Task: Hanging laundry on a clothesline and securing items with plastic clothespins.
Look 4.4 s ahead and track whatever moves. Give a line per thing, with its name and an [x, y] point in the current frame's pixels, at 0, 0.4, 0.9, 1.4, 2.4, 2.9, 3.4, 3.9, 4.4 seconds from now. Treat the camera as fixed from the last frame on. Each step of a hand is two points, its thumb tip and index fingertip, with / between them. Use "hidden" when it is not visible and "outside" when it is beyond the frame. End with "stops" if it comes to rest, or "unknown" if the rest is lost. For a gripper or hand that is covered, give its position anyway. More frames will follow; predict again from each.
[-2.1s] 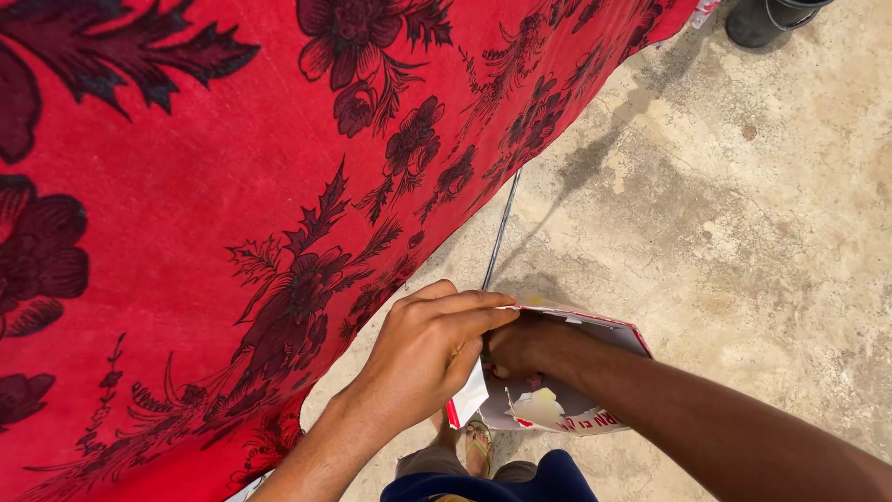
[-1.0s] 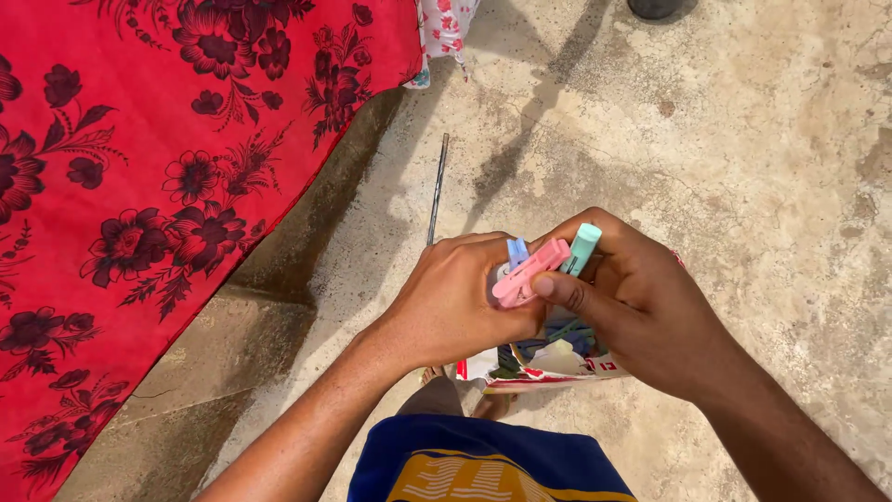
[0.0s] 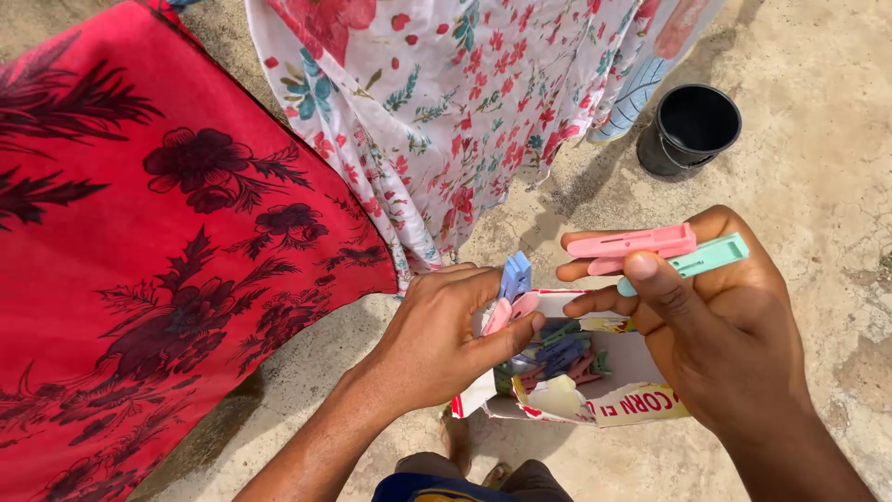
corn flakes box of clothespins: [571, 357] [566, 226] [595, 135] [636, 95] [641, 98] [643, 88] [727, 55] outside [823, 0]
pink clothespin: [630, 245] [645, 14] outside outside outside outside stops
mint green clothespin: [690, 262] [698, 52] outside outside outside outside outside outside outside
blue clothespin: [514, 278] [480, 181] [498, 131] [557, 99] [572, 94] [561, 71] [652, 15] outside outside
pink clothespin: [507, 314] [486, 209] [513, 152] [569, 118] [579, 112] [572, 92] [655, 42] outside outside
left hand: [534, 328]/[507, 309] [517, 212]/[474, 221] [537, 144]/[509, 155] [593, 107]/[557, 127] [604, 103]/[567, 123] [600, 84]/[569, 101] [685, 36]/[647, 55] outside outside/[737, 8]
right hand: [648, 257]/[642, 248] [664, 67]/[618, 63] outside outside outside outside [890, 84]/outside outside outside

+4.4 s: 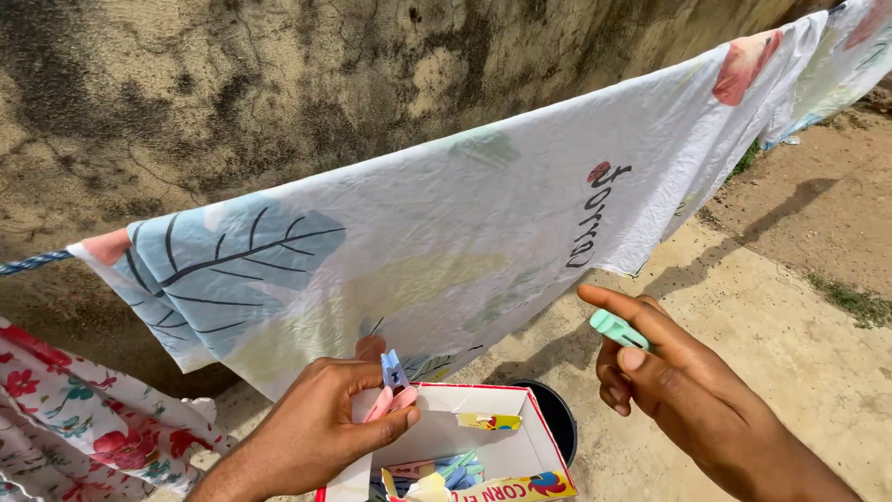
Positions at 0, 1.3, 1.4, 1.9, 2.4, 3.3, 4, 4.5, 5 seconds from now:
corn flakes box of clothespins: [467, 446] [423, 307] [422, 311] [449, 319] [481, 317] [634, 298] [758, 253] [756, 247] [744, 243]
mint green clothespin: [619, 332] [307, 170] [304, 185] [260, 186] [260, 186] hidden hidden hidden hidden
blue clothespin: [393, 371] [344, 255] [339, 257] [356, 235] [421, 211] [800, 124] [806, 25] [786, 58] [719, 15]
pink clothespin: [390, 403] [361, 301] [356, 304] [368, 291] [418, 296] [569, 236] [671, 200] [676, 201] [668, 203]
left hand: [417, 407]/[385, 410] [383, 296]/[356, 310] [383, 299]/[357, 311] [398, 293]/[359, 314] [447, 297]/[428, 295] [614, 245]/[557, 264] [721, 202]/[647, 217] [725, 205]/[654, 220] [717, 205]/[640, 221]
right hand: [637, 337]/[593, 296] [296, 188]/[272, 155] [301, 190]/[273, 155] [385, 248]/[349, 218] [442, 248]/[409, 243] [790, 196]/[774, 158] [786, 46]/[781, 36] [750, 82]/[748, 82] [747, 126]/[718, 86]

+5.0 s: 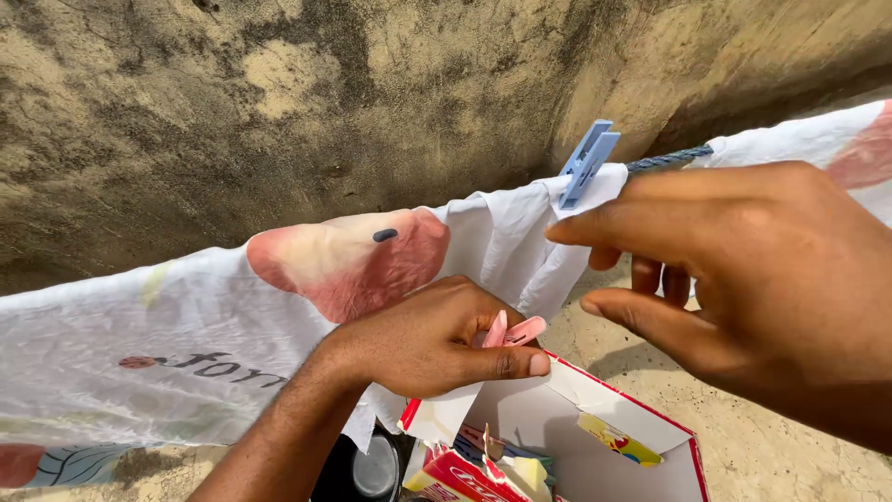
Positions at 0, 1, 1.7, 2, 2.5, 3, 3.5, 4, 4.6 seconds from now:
corn flakes box of clothespins: [557, 439] [543, 447] [625, 406] [667, 361] [691, 345] [702, 342] [727, 336] [722, 357] [697, 323]
pink clothespin: [511, 332] [588, 366] [609, 168] [497, 206] [584, 138] [584, 158] [531, 107] stops
left hand: [542, 370]/[450, 357] [556, 434]/[550, 413] [628, 400]/[625, 378] [670, 359]/[659, 338] [681, 341]/[662, 323] [677, 337]/[670, 319] [644, 313]/[680, 294] [650, 341]/[683, 322] [620, 299]/[651, 278]
right hand: [603, 272]/[578, 196] [620, 400]/[609, 341] [651, 180]/[637, 142] [539, 206]/[531, 184] [642, 128]/[621, 102] [639, 147]/[622, 111] [733, 388]/[693, 373] [652, 394]/[614, 385] [625, 347]/[613, 341]

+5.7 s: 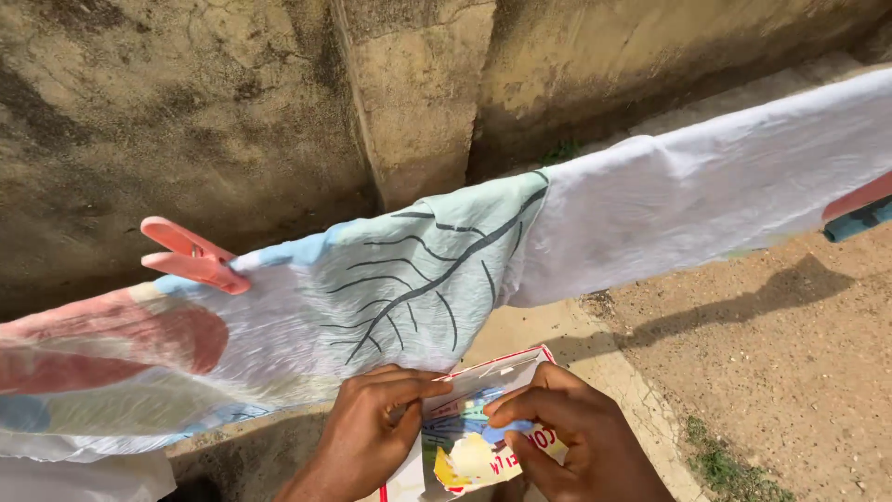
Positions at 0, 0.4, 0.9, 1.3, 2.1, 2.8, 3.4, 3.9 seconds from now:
corn flakes box of clothespins: [481, 425] [523, 421] [548, 429] [588, 432] [613, 430] [607, 425] [668, 400] [693, 359]
blue clothespin: [507, 430] [637, 305] [647, 91] [708, 96] hidden hidden hidden hidden
blue clothespin: hidden hidden hidden hidden hidden [560, 422] [751, 391] outside
left hand: [416, 405]/[449, 381] [419, 419]/[459, 395] [444, 437]/[482, 410] [475, 435]/[517, 399] [561, 397]/[594, 390] [547, 394]/[581, 383] [582, 357]/[622, 349] [583, 326]/[635, 310]
right hand: [508, 449]/[494, 429] [657, 328]/[690, 226] [674, 84]/[621, 33] [701, 191]/[680, 20] [587, 413]/[563, 402] [582, 443]/[562, 424] [804, 428]/[778, 362] outside

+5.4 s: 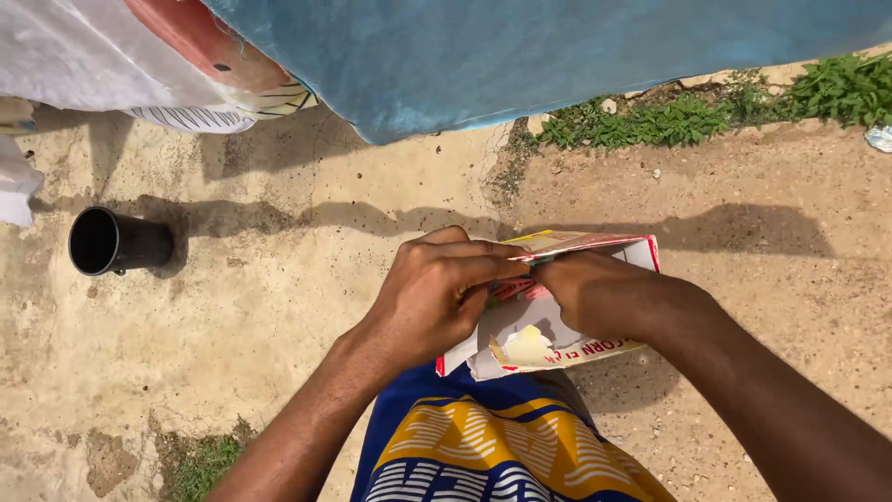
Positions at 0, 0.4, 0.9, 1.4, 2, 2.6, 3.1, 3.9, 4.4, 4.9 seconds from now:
corn flakes box of clothespins: [551, 307] [545, 317] [530, 323] [534, 266] [507, 210] [570, 244] [756, 80] outside [608, 168] [407, 182]
mint green clothespin: hidden hidden hidden hidden [512, 191] outside hidden hidden hidden hidden
left hand: [478, 290]/[522, 269] [488, 301]/[519, 278] [475, 287]/[513, 270] [473, 225]/[514, 208] [443, 184]/[483, 164] [456, 208]/[503, 186] [589, 93]/[661, 45] [730, 33]/outside [511, 194]/[560, 131] [341, 245]/[340, 187]
right hand: [571, 305]/[544, 293] [500, 300]/[489, 288] [502, 302]/[493, 293] [507, 271]/[490, 258] [519, 227]/[532, 219] unknown

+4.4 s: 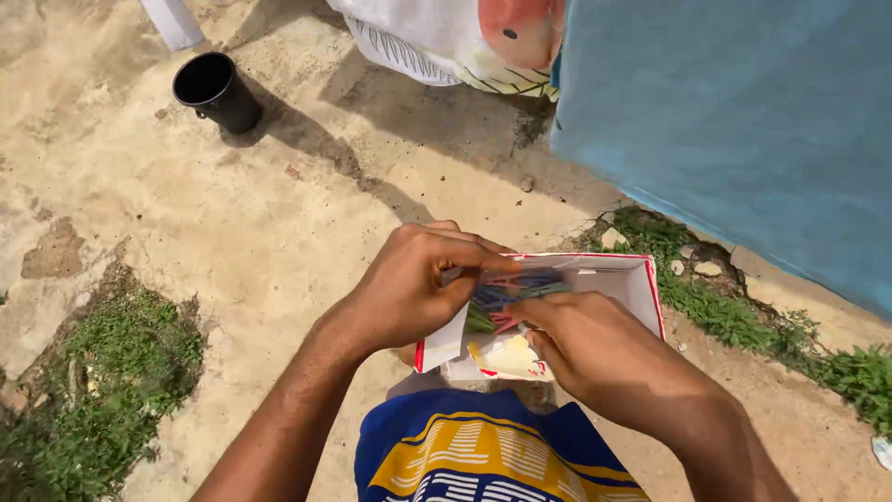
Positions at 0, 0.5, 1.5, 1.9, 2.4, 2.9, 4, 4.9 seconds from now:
corn flakes box of clothespins: [541, 315] [420, 230] [160, 164] [104, 150] [100, 107] [110, 51] [246, 66] outside
left hand: [471, 285]/[523, 271] [356, 238]/[384, 204] [101, 183]/[111, 160] [60, 153]/[72, 131] [55, 109]/[70, 90] [80, 52]/[90, 38] [124, 75]/[139, 62] outside
right hand: [534, 337]/[514, 312] [424, 249]/[400, 243] [153, 176]/[159, 179] [91, 185]/[103, 170] [108, 135]/[101, 126] [115, 86]/[114, 82] [250, 85]/[247, 80] outside

